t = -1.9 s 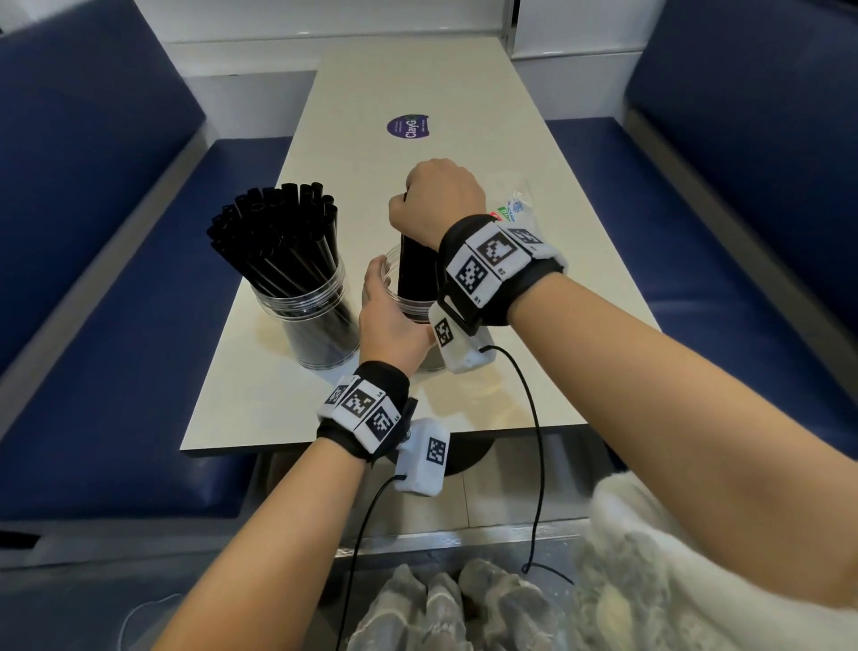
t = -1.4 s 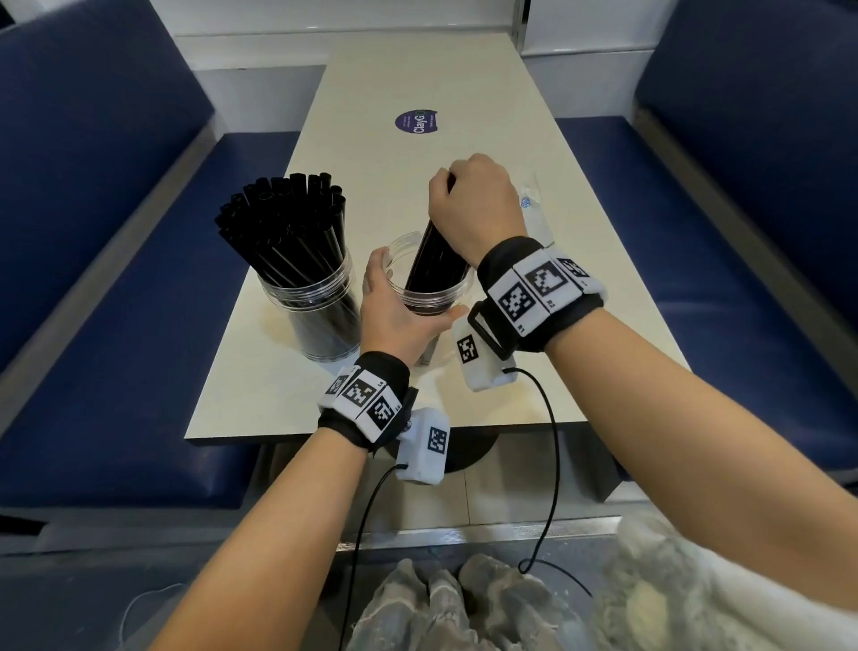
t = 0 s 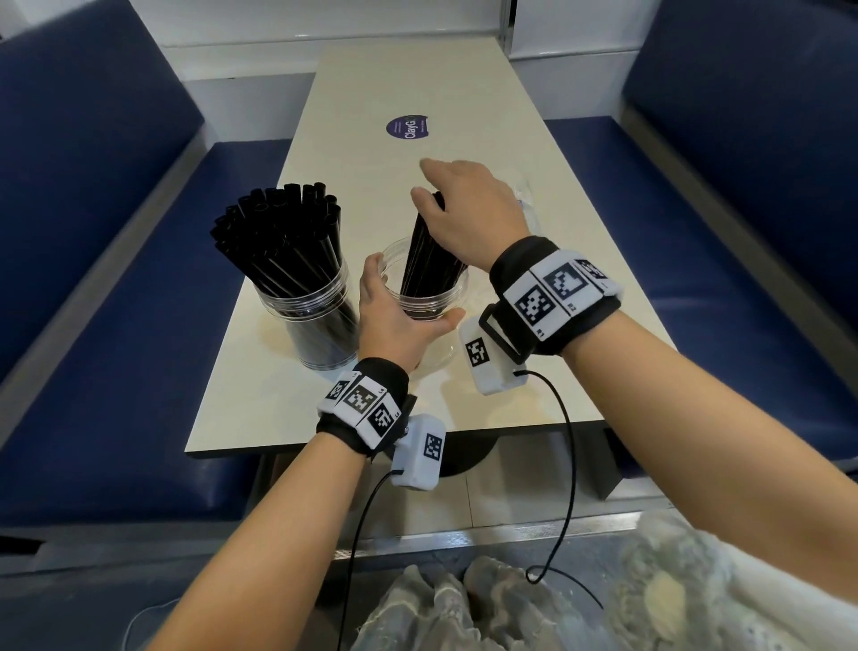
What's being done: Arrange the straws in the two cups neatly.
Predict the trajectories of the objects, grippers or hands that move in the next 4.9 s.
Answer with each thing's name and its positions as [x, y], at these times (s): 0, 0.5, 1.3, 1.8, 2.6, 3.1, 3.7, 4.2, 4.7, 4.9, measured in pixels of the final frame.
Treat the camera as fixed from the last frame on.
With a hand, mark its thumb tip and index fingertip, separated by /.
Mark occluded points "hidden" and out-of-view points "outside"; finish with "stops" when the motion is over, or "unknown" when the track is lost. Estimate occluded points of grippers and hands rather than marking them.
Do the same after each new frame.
bundle of thin black straws: [432, 262] [429, 264] [432, 266] [424, 261] [425, 233] stops
bundle of thick black straws: [291, 264] [291, 264] [291, 264] [291, 264] [291, 264] [282, 282] [279, 268] [286, 276] [293, 281] [290, 285]
left hand: [454, 307]/[377, 253] [454, 307]/[376, 256] [459, 310]/[369, 260] [455, 304]/[370, 264] [338, 325]/[252, 276] [329, 319]/[276, 283] [323, 312]/[273, 277] [335, 331]/[275, 281] [329, 338]/[280, 288] [328, 323]/[276, 283]
right hand: [423, 178]/[431, 196] [436, 186]/[438, 211] [425, 187]/[432, 211] [427, 184]/[434, 219] [234, 225]/[268, 150] [206, 265]/[238, 198] [225, 193]/[244, 172] [217, 225]/[190, 195] [232, 233]/[253, 218] [233, 228]/[252, 215]

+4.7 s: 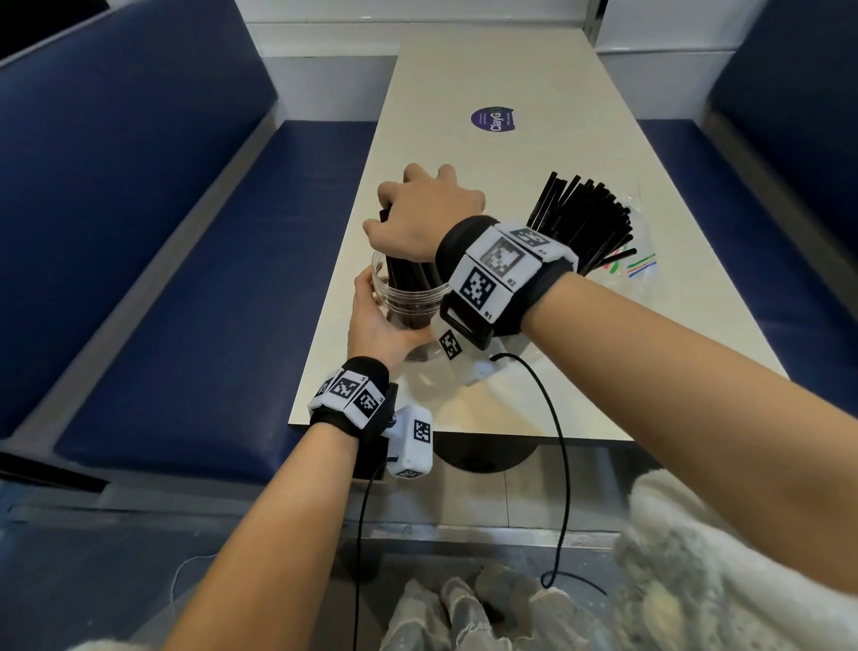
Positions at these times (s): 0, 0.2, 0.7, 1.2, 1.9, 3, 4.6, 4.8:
left hand: [436, 329]/[390, 275] [441, 316]/[388, 269] [440, 313]/[386, 268] [432, 306]/[384, 268] [447, 320]/[386, 274] [455, 321]/[387, 271] [415, 297]/[378, 273] [441, 306]/[388, 267]
right hand: [373, 219]/[384, 205] [374, 214]/[384, 202] [386, 206]/[383, 192] [388, 196]/[388, 187] [391, 201]/[379, 205] [389, 202]/[381, 193] [389, 218]/[391, 212] [380, 206]/[376, 210]

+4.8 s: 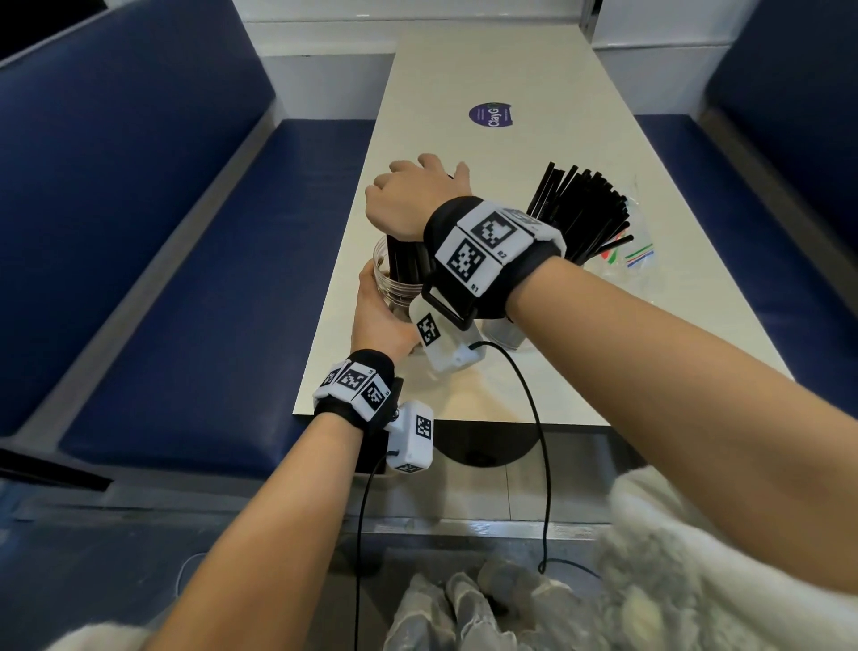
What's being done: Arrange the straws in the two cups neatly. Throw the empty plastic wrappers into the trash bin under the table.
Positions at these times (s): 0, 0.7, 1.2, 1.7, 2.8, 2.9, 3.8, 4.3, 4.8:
bundle of thick black straws: [406, 258] [409, 261] [414, 249] [419, 239] [442, 240] stops
clear printed plastic wrappers: [623, 250] [623, 250] [623, 250] [623, 250] [623, 250] [623, 250] [649, 266] [753, 281] [773, 273]
left hand: [443, 295]/[389, 259] [448, 311]/[386, 254] [451, 312]/[383, 253] [462, 315]/[384, 250] [713, 346]/[703, 299] [707, 339]/[688, 280] [636, 327]/[626, 329] [744, 325]/[712, 244] [727, 277]/[749, 275]
right hand: [382, 196]/[378, 202] [392, 188]/[397, 186] [414, 172]/[410, 166] [438, 165]/[433, 133] [764, 236]/[759, 207] [717, 212]/[718, 172] [668, 295]/[684, 305] [709, 333]/[711, 345] [729, 344]/[792, 248]

